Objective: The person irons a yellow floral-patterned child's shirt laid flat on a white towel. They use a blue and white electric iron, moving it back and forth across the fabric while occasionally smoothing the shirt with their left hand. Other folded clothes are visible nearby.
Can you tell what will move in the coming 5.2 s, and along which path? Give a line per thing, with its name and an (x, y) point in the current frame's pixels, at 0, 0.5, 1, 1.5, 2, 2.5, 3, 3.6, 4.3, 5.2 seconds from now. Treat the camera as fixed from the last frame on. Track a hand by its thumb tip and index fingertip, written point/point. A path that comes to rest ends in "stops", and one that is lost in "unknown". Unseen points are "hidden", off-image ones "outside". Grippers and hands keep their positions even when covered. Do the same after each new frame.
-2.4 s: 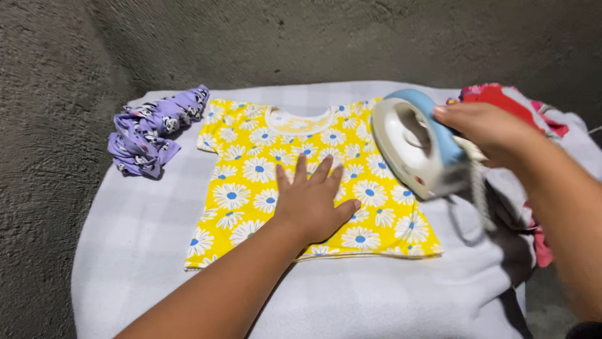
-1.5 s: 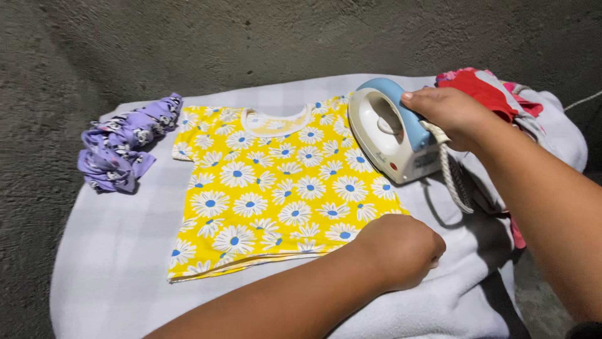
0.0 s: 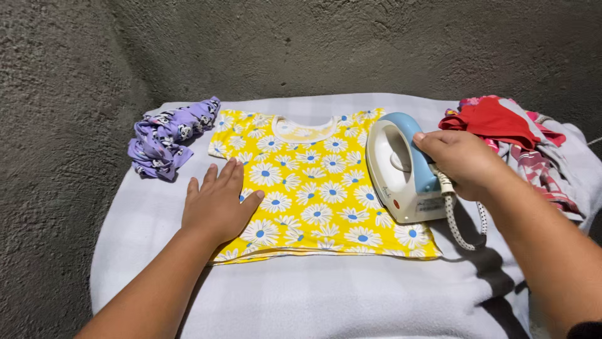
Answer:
blue and white electric iron: (405, 168) (402, 155) (418, 167) (408, 140) (376, 130) (385, 137) (407, 155) (409, 161) (359, 170) (336, 141)
left hand: (259, 195)/(237, 163) (305, 190)/(274, 160) (316, 195)/(289, 160) (315, 197)/(289, 161) (315, 195)/(289, 161) (315, 197)/(289, 162) (315, 196)/(291, 161) (314, 196)/(289, 161) (267, 168)/(236, 142) (266, 169)/(239, 145)
right hand: (417, 137)/(408, 149) (418, 126)/(416, 141) (436, 136)/(431, 149) (420, 110)/(414, 122) (381, 100)/(383, 115) (393, 104)/(391, 118) (420, 124)/(416, 140) (422, 131)/(422, 150) (372, 142)/(369, 145) (340, 117)/(335, 129)

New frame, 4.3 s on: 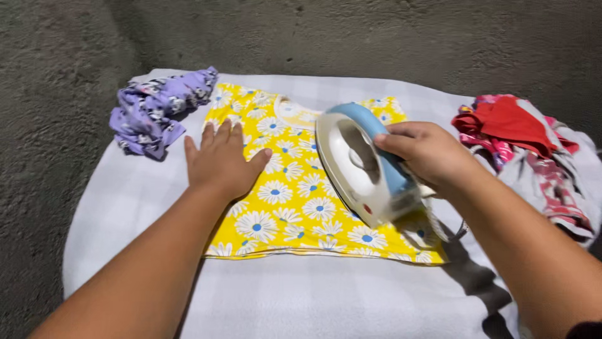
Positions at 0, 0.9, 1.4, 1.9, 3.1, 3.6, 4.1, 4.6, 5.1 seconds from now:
blue and white electric iron: (365, 164) (342, 132) (284, 141) (283, 143) (272, 159) (259, 147) (270, 143) (344, 156) (395, 164)
left hand: (267, 154)/(235, 124) (266, 156)/(237, 128) (228, 127)/(223, 118) (217, 126)/(204, 105) (217, 191)/(191, 160) (220, 189)/(196, 160) (224, 184)/(200, 155) (293, 174)/(282, 144) (306, 180)/(293, 147)
right hand: (382, 136)/(378, 139) (349, 106)/(342, 118) (288, 116)/(286, 126) (293, 117)/(291, 132) (291, 131)/(276, 136) (265, 119)/(255, 125) (274, 117)/(272, 124) (357, 133)/(354, 141) (404, 140)/(407, 152)

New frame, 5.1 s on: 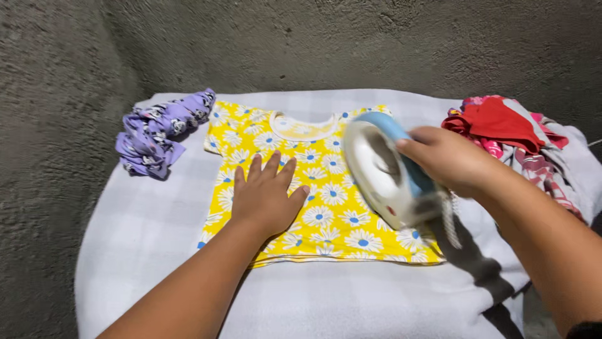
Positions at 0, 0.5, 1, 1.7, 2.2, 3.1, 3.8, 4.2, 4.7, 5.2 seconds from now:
blue and white electric iron: (390, 169) (396, 132) (411, 128) (415, 132) (437, 71) (460, 79) stops
yellow daisy-print child's shirt: (313, 186) (313, 186) (313, 186) (313, 186) (313, 186) (313, 186) (313, 186) (307, 186) (308, 187) (303, 156)
left hand: (305, 191)/(291, 159) (304, 190)/(290, 159) (304, 190)/(290, 159) (303, 191)/(288, 160) (302, 188)/(287, 158) (303, 189)/(287, 159) (262, 160)/(241, 148) (243, 130)/(234, 127) (238, 143)/(239, 130) (231, 131)/(206, 88)
right hand: (397, 146)/(401, 157) (402, 105)/(401, 118) (423, 101)/(415, 111) (417, 107)/(418, 118) (437, 82)/(437, 73) (437, 114)/(452, 99) (411, 146)/(419, 137) (378, 131)/(388, 115) (376, 151)/(359, 140) (378, 130)/(375, 102)

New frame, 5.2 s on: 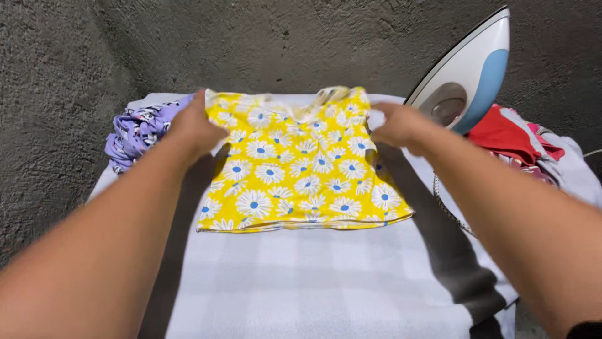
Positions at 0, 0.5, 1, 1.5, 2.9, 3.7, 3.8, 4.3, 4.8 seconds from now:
blue and white electric iron: (465, 82) (465, 82) (465, 82) (465, 82) (465, 82) (405, 198) (396, 195) (414, 209) (423, 209)
left hand: (225, 135)/(200, 90) (211, 183)/(198, 188) (255, 184)/(249, 157) (301, 208)/(276, 169) (278, 210)/(240, 176) (277, 209)/(241, 173) (277, 210)/(242, 174) (277, 213)/(241, 176) (381, 267)/(380, 223)
right hand: (374, 139)/(372, 110) (391, 177)/(397, 179) (348, 184)/(351, 162) (354, 191)/(377, 160) (435, 139)/(474, 126) (420, 155)/(403, 167) (402, 149)/(388, 163) (428, 164)/(417, 193) (436, 161)/(423, 189)

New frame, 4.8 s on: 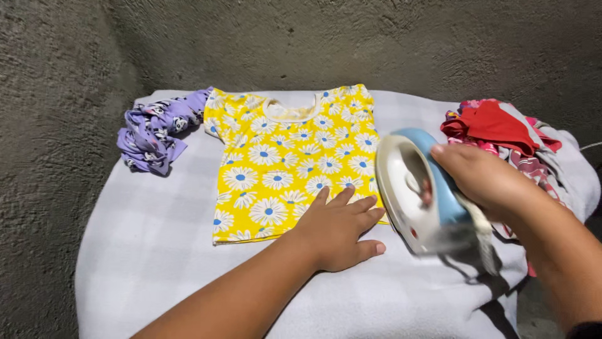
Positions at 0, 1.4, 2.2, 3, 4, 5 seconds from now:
blue and white electric iron: (423, 192) (428, 201) (421, 181) (359, 203) (305, 210) (389, 159)
left hand: (384, 249)/(382, 208) (235, 198)/(210, 187) (212, 246)/(194, 238) (207, 235)/(189, 233) (208, 246)/(188, 229) (314, 195)/(292, 160)
right hand: (435, 148)/(422, 175) (442, 158)/(428, 185) (430, 149)/(420, 162) (358, 178)/(362, 192) (304, 180)/(323, 192) (397, 127)/(397, 109)

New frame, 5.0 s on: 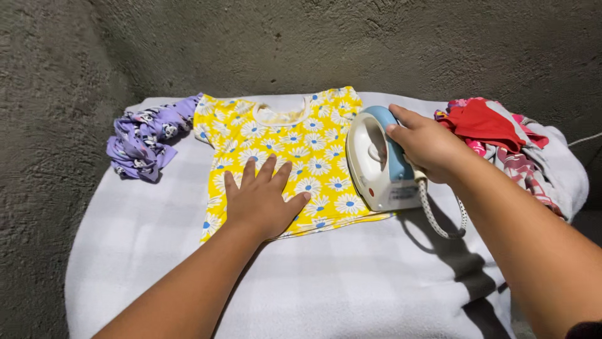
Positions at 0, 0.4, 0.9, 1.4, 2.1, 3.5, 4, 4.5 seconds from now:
blue and white electric iron: (382, 161) (412, 199) (410, 191) (395, 178) (402, 180) (389, 168) (387, 161) (406, 187)
left hand: (307, 198)/(286, 163) (306, 197)/(281, 160) (237, 153)/(214, 142) (216, 151)/(209, 138) (292, 189)/(264, 156) (294, 199)/(265, 161) (294, 197)/(266, 161) unknown
right hand: (389, 130)/(389, 111) (420, 168)/(413, 147) (417, 160)/(412, 139) (403, 147)/(403, 125) (412, 153)/(415, 133) (388, 137)/(392, 109) (392, 133)/(395, 107) (410, 161)/(411, 134)

